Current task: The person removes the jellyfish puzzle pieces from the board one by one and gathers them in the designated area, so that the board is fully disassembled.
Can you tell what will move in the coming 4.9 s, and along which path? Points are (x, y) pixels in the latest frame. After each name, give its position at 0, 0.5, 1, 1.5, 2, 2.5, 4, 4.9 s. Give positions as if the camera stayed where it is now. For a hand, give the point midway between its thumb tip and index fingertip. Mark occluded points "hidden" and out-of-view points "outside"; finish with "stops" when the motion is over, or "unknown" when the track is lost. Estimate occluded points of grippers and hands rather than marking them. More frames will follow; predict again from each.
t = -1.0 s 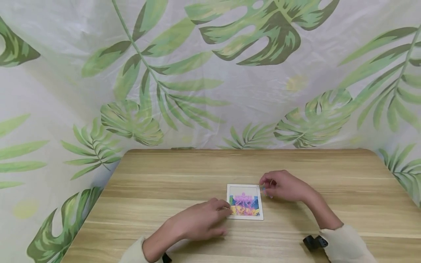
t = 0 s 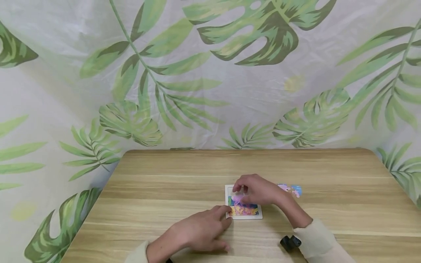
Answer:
green and purple puzzle piece: (233, 200) (234, 200) (234, 200) (234, 199) (241, 197) (260, 198) (273, 203) (274, 202)
right hand: (230, 196) (228, 200) (228, 198) (226, 196) (235, 195) (254, 194) (265, 199) (264, 200)

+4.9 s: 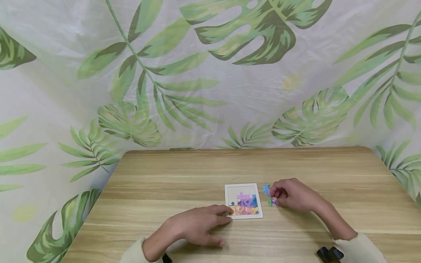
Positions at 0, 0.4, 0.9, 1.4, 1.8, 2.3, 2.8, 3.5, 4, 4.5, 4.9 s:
right hand: (264, 199) (263, 199) (262, 198) (249, 194) (239, 194) (233, 195) (235, 198) (235, 197) (235, 198) (235, 193) (242, 192)

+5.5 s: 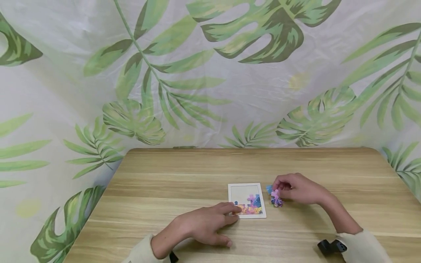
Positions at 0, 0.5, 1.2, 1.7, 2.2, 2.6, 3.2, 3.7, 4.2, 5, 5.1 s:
pink and purple puzzle piece: (276, 195) (290, 199) stops
left hand: (228, 229) (228, 229) (228, 229) (228, 229) (228, 227) (232, 224) (238, 225) (236, 228) stops
right hand: (266, 192) (280, 195) (278, 196) (281, 197) (277, 197) (260, 195) (247, 196) (246, 198) (247, 195) stops

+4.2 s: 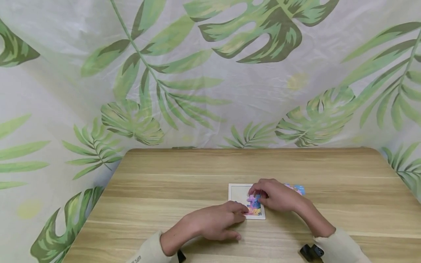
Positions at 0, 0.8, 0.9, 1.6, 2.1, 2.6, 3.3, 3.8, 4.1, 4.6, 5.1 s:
dark blue and pink puzzle piece: (254, 199) (253, 200) (253, 200) (257, 200) (270, 202) (287, 203) (302, 206) (304, 205) (303, 204) (302, 204) hidden
right hand: (246, 196) (244, 195) (244, 195) (249, 195) (260, 196) (276, 198) (292, 200) (294, 200) (293, 200) (293, 201) (280, 199)

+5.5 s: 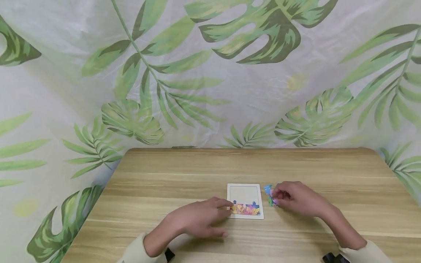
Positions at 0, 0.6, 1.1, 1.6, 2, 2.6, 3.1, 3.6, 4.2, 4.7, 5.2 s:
yellow corner puzzle piece with blue tab: (235, 208) (235, 208) (235, 208) (235, 209) (235, 209) (235, 209) (235, 208) (236, 209) (236, 209) (236, 208) (247, 208)
right hand: (265, 199) (245, 199) (230, 202) (229, 206) (230, 205) (229, 207) (230, 206) (231, 205) (230, 205) (230, 202) (242, 203)

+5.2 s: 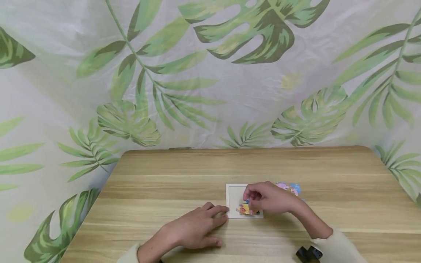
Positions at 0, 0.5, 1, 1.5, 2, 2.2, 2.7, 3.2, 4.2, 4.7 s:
yellow corner puzzle piece with blue tab: (245, 208) (268, 212) (274, 216) (273, 216) (273, 216) (274, 216) (275, 220) stops
right hand: (239, 203) (259, 205) (265, 208) (265, 208) (266, 209) (266, 209) (250, 205) (234, 207) stops

